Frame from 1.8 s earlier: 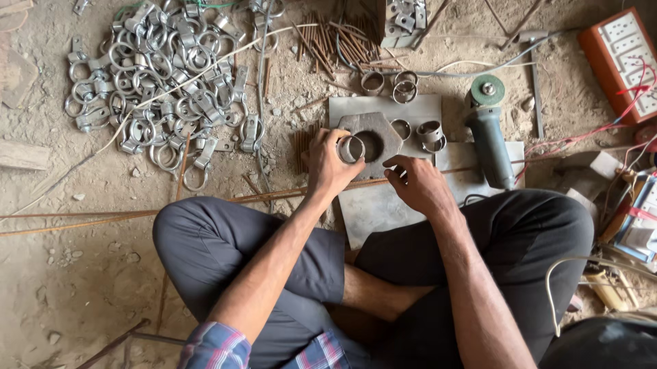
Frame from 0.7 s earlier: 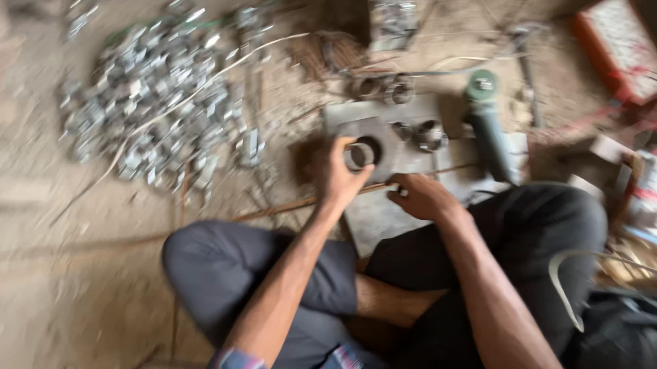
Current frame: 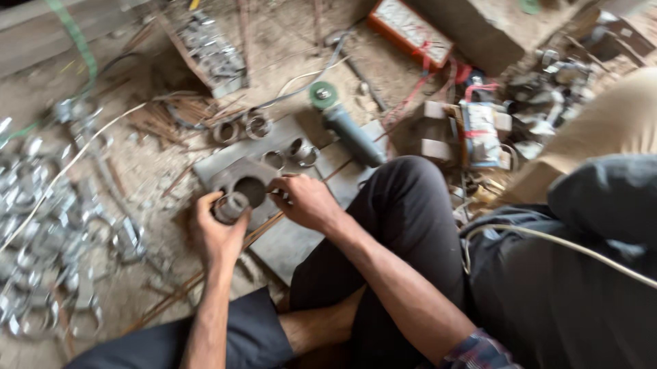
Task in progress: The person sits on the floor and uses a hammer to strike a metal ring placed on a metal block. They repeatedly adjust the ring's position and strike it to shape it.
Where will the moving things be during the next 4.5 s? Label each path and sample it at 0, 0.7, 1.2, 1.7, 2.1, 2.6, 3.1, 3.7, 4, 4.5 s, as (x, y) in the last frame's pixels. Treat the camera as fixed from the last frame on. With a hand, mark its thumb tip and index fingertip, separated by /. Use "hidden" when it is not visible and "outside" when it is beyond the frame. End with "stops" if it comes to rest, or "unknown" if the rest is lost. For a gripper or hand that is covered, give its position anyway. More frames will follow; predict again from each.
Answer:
steel ring band: (231, 207) (229, 210) (219, 211) (209, 211) (167, 210) (172, 212) (177, 209) stops
brownish steel ring band: hidden hidden hidden hidden hidden hidden hidden hidden (228, 188) (202, 165)
left hand: (246, 211)/(220, 198) (247, 212)/(221, 199) (237, 211)/(207, 201) (227, 211)/(196, 202) (187, 200)/(159, 205) (189, 202)/(166, 206) stops
right hand: (277, 199)/(272, 191) (278, 234)/(273, 218) (284, 254)/(286, 251) (279, 259)/(290, 256) (275, 245)/(275, 233) (255, 183)/(240, 168) (227, 194)/(233, 176) (227, 181)/(234, 163) (246, 155)/(245, 152) (246, 171)/(236, 159)

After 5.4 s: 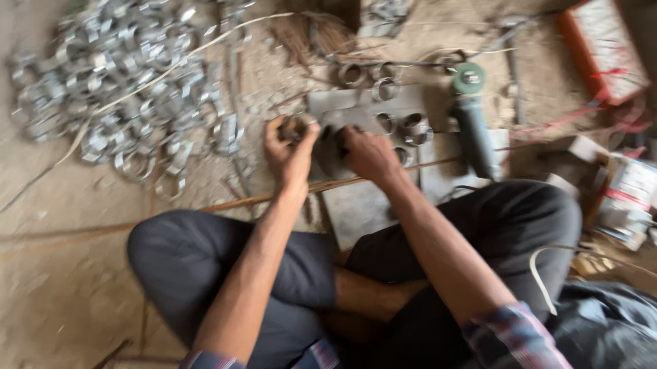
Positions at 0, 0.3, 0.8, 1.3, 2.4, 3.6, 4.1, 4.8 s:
steel ring band: (297, 128) (298, 125) (304, 120) (316, 120) (334, 114) (322, 125) (335, 159) (331, 159)
ball-peen hammer: hidden (620, 114) (620, 114) (411, 144) (381, 121) (402, 109) (373, 165) (353, 170)
dull steel ring band: (344, 140) (363, 115) (371, 78) stops
left hand: (312, 127)/(287, 117) (318, 126)/(295, 116) (321, 121)/(297, 113) (334, 134)/(311, 109) (341, 123)/(323, 102) (316, 130)/(303, 116) (339, 167)/(331, 152) (334, 161)/(321, 151)
right hand: (351, 148)/(349, 137) (394, 102)/(394, 92) (581, 99)/(548, 80) (405, 127)/(399, 127) (377, 145)/(383, 112) (407, 125)/(401, 103) (369, 185)/(378, 161) (349, 196)/(357, 158)

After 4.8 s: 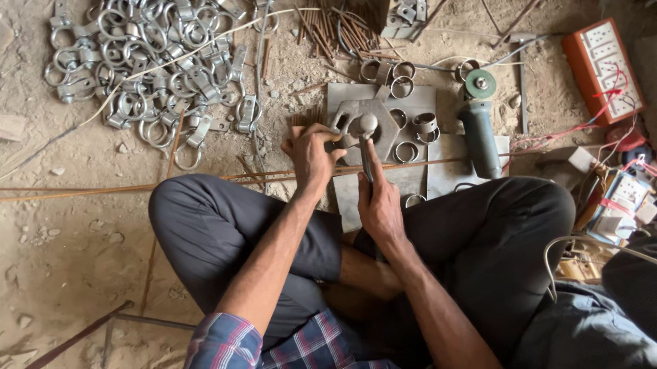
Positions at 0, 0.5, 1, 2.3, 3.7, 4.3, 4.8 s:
steel ring band: (345, 142) (332, 137) (344, 123) (345, 139) (343, 108) (344, 132) (346, 136)
ball-peen hammer: (368, 152) (360, 145) (385, 134) (377, 138) (408, 133) (380, 128) (381, 128)
left hand: (347, 146)/(335, 134) (342, 149)/(337, 135) (343, 134)/(332, 121) (348, 153)/(338, 138) (333, 121)/(331, 116) (347, 143)/(340, 130) (352, 143)/(343, 134)
right hand: (362, 177)/(373, 140) (355, 175)/(368, 134) (375, 167)/(388, 129) (370, 171)/(383, 128) (400, 147)/(419, 119) (371, 155)/(385, 118) (373, 160)/(387, 123)

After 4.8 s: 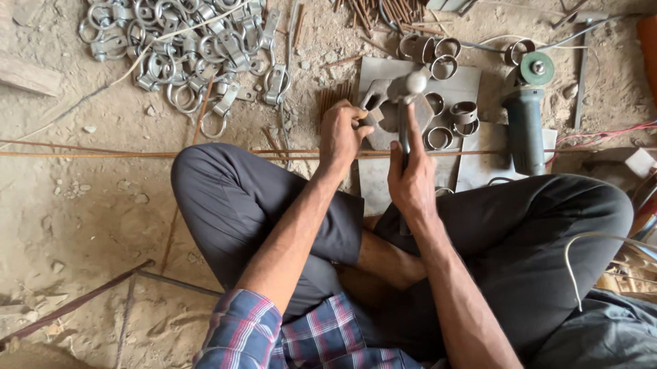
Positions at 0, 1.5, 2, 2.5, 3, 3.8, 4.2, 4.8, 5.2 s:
steel ring band: (369, 120) (400, 127) (396, 129) (379, 79) (377, 86) (387, 86) (388, 88) (392, 93) (386, 90)
ball-peen hammer: (407, 113) (452, 114) (442, 109) (428, 77) (410, 85) (425, 83) (424, 83) (417, 88) (423, 84)
left hand: (374, 128)/(365, 117) (387, 138)/(393, 136) (396, 134)/(396, 131) (379, 86)/(378, 87) (379, 86)/(377, 85) (386, 91)/(385, 87) (389, 88)/(387, 85) (398, 106)/(386, 84) (393, 99)/(381, 83)
right hand: (395, 147)/(413, 109) (417, 132)/(437, 117) (416, 133)/(443, 116) (420, 114)/(443, 73) (410, 116)/(420, 74) (422, 108)/(435, 72) (421, 111)/(433, 74) (417, 113)/(427, 74) (422, 111)/(433, 73)

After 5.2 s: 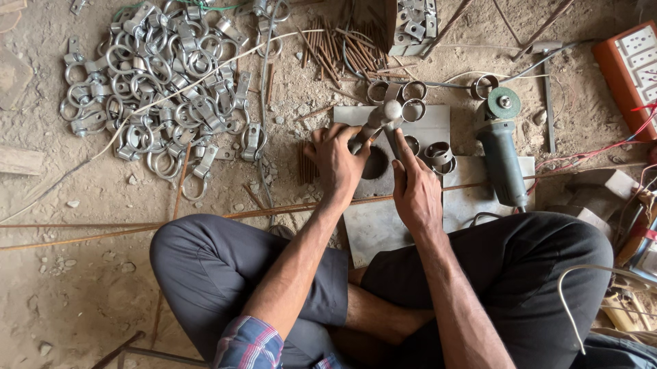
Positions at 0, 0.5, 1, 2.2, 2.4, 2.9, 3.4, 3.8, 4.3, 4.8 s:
steel ring band: (361, 138) (362, 141) (362, 142) (358, 117) (358, 116) (360, 118) (360, 122) (361, 121) (363, 121) (371, 132)
ball-peen hammer: (392, 137) (387, 140) (386, 139) (405, 130) (407, 128) (406, 128) (406, 129) (407, 129) (408, 128) (400, 132)
left hand: (369, 146)/(356, 133) (368, 151)/(359, 135) (371, 148)/(357, 135) (348, 128)/(345, 125) (347, 127)/(345, 123) (350, 128)/(348, 123) (351, 130)/(349, 127) (350, 128)/(346, 126) (352, 129)/(349, 126) (372, 145)/(364, 128)
right hand: (395, 162)/(400, 127) (392, 165)/(393, 129) (390, 164)/(393, 129) (403, 154)/(415, 120) (404, 152)/(417, 120) (404, 152)/(417, 118) (404, 152)/(417, 119) (404, 152)/(419, 119) (405, 151)/(419, 119) (400, 156)/(407, 122)

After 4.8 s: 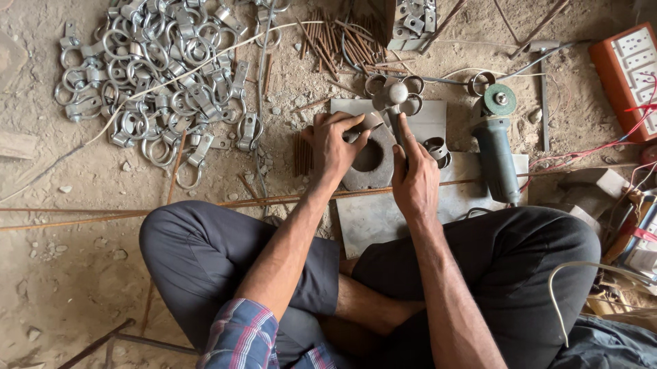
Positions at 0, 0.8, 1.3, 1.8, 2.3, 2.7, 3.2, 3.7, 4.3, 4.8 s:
steel ring band: (369, 122) (370, 123) (370, 123) (371, 121) (364, 117) (358, 122) (359, 111) (367, 125) stops
ball-peen hammer: (397, 121) (390, 124) (397, 121) (397, 117) (393, 126) (405, 128) (436, 123) (391, 128) (387, 123) (392, 127)
left hand: (370, 135)/(361, 119) (372, 135)/(362, 121) (372, 135)/(363, 123) (374, 134)/(363, 121) (370, 128)/(359, 115) (364, 128)/(353, 113) (350, 124)/(346, 118) (364, 135)/(357, 127) (364, 135)/(358, 128) (364, 132)/(358, 116)
right hand: (397, 145)/(404, 111) (392, 151)/(395, 115) (398, 145)/(403, 113) (397, 147)/(401, 112) (396, 151)/(400, 118) (404, 148)/(414, 117) (429, 145)/(449, 116) (393, 152)/(398, 120) stops

